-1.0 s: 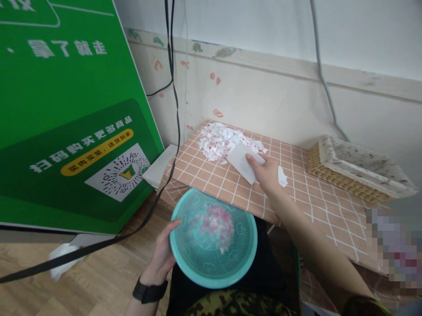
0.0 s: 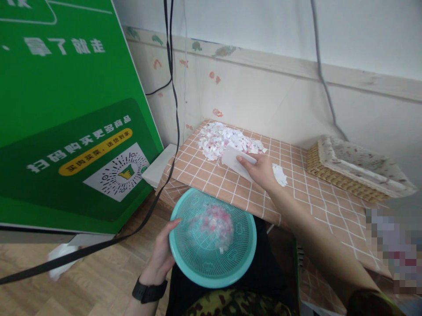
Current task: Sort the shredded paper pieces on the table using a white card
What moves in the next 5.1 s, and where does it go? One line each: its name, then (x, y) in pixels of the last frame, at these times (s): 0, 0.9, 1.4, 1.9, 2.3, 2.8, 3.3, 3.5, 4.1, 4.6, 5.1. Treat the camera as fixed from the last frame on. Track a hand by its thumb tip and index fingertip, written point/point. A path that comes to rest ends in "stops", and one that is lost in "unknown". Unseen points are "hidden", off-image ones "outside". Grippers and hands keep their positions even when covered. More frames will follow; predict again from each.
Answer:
white card: (237, 162) (233, 168) (231, 170) (225, 171) (224, 173) (235, 163) (236, 180) (233, 192) (241, 161) (230, 181) (214, 177)
right hand: (242, 157)/(240, 162) (239, 163)/(237, 167) (237, 166)/(233, 169) (230, 169)/(227, 171) (229, 175)/(225, 175) (241, 164)/(237, 162) (240, 184)/(236, 181) (239, 194)/(233, 191) (244, 165)/(240, 161) (234, 187)/(225, 175) (214, 191)/(207, 178)

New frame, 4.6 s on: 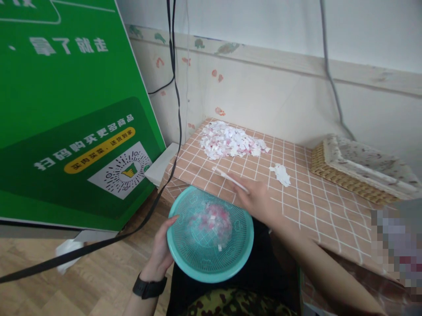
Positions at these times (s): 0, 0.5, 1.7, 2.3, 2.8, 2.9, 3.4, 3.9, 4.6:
white card: (231, 180) (216, 176) (274, 173) (254, 146) (254, 144) (256, 142) (255, 143) (260, 143) (259, 145)
teal plastic colander: (210, 233) (209, 233) (224, 245) (222, 243) (220, 237) stops
left hand: (178, 219)/(183, 217) (180, 219)/(183, 217) (196, 226)/(200, 224) (193, 227)/(199, 227) stops
right hand: (235, 186)/(227, 174) (216, 190)/(209, 177) (283, 171)/(277, 168) (260, 143)/(255, 145) (258, 140)/(254, 142) (260, 139)/(255, 142) (261, 140)/(257, 142) stops

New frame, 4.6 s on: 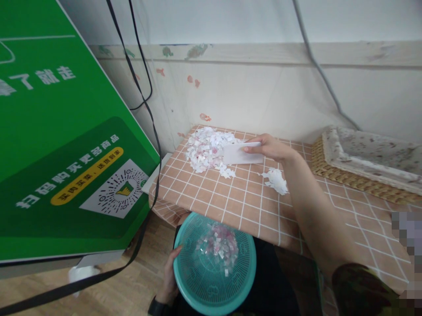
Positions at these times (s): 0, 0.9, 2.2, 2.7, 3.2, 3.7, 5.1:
white card: (243, 154) (243, 154) (232, 159) (230, 160) (230, 159) (234, 159) (212, 184)
right hand: (246, 151)/(244, 152) (246, 153)/(243, 153) (234, 156)/(230, 156) (233, 157)/(230, 157) (232, 157)/(228, 156) (233, 156)/(234, 159) (218, 199)/(210, 186)

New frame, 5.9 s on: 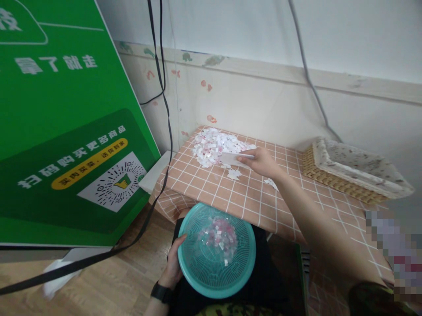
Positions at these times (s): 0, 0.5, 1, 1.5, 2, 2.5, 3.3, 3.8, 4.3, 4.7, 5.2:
white card: (237, 160) (242, 159) (239, 160) (243, 161) (236, 167) (236, 178) (234, 168) (249, 170) (246, 171) (246, 170) (243, 170)
right hand: (241, 158)/(238, 160) (245, 156)/(244, 159) (242, 157)/(239, 159) (245, 160)/(243, 162) (240, 170)/(233, 166) (246, 181)/(233, 176) (238, 169)/(232, 169) (255, 173)/(248, 168) (252, 163)/(249, 164) (251, 163)/(249, 163) (247, 162)/(246, 163)

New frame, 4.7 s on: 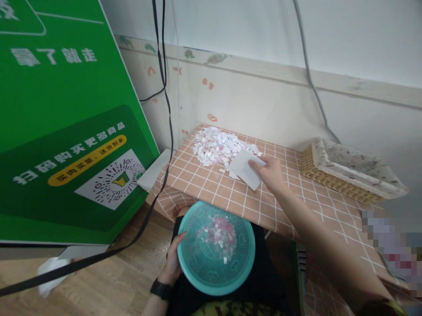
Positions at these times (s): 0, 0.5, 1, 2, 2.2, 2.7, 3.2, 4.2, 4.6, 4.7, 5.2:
white card: (247, 169) (244, 169) (236, 171) (239, 176) (234, 170) (244, 178) (255, 183) (275, 185) (256, 184) (258, 182) (292, 175)
small clump of white paper scraps: (233, 174) (233, 174) hidden hidden hidden hidden hidden (255, 172) (258, 172) (259, 172) (263, 172)
right hand: (252, 162)/(250, 162) (248, 161)/(247, 162) (242, 163)/(240, 163) (243, 177)/(240, 174) (240, 169)/(235, 170) (250, 173)/(246, 177) (263, 179)/(261, 179) (283, 182)/(280, 182) (267, 180)/(262, 179) (267, 178)/(263, 177) (299, 172)/(297, 170)

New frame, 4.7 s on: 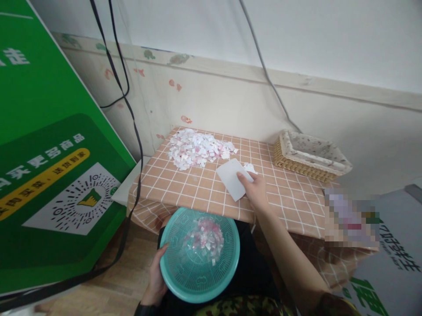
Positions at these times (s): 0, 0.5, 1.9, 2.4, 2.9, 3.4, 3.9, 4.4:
white card: (234, 179) (263, 167) (215, 164) (216, 167) (211, 162) (214, 164) (218, 169) (200, 187)
right hand: (241, 174)/(238, 173) (269, 164)/(268, 162) (217, 159)/(217, 160) (219, 161)/(219, 163) (215, 160)/(212, 161) (219, 164)/(215, 162) (222, 168)/(217, 168) (208, 200)/(198, 187)

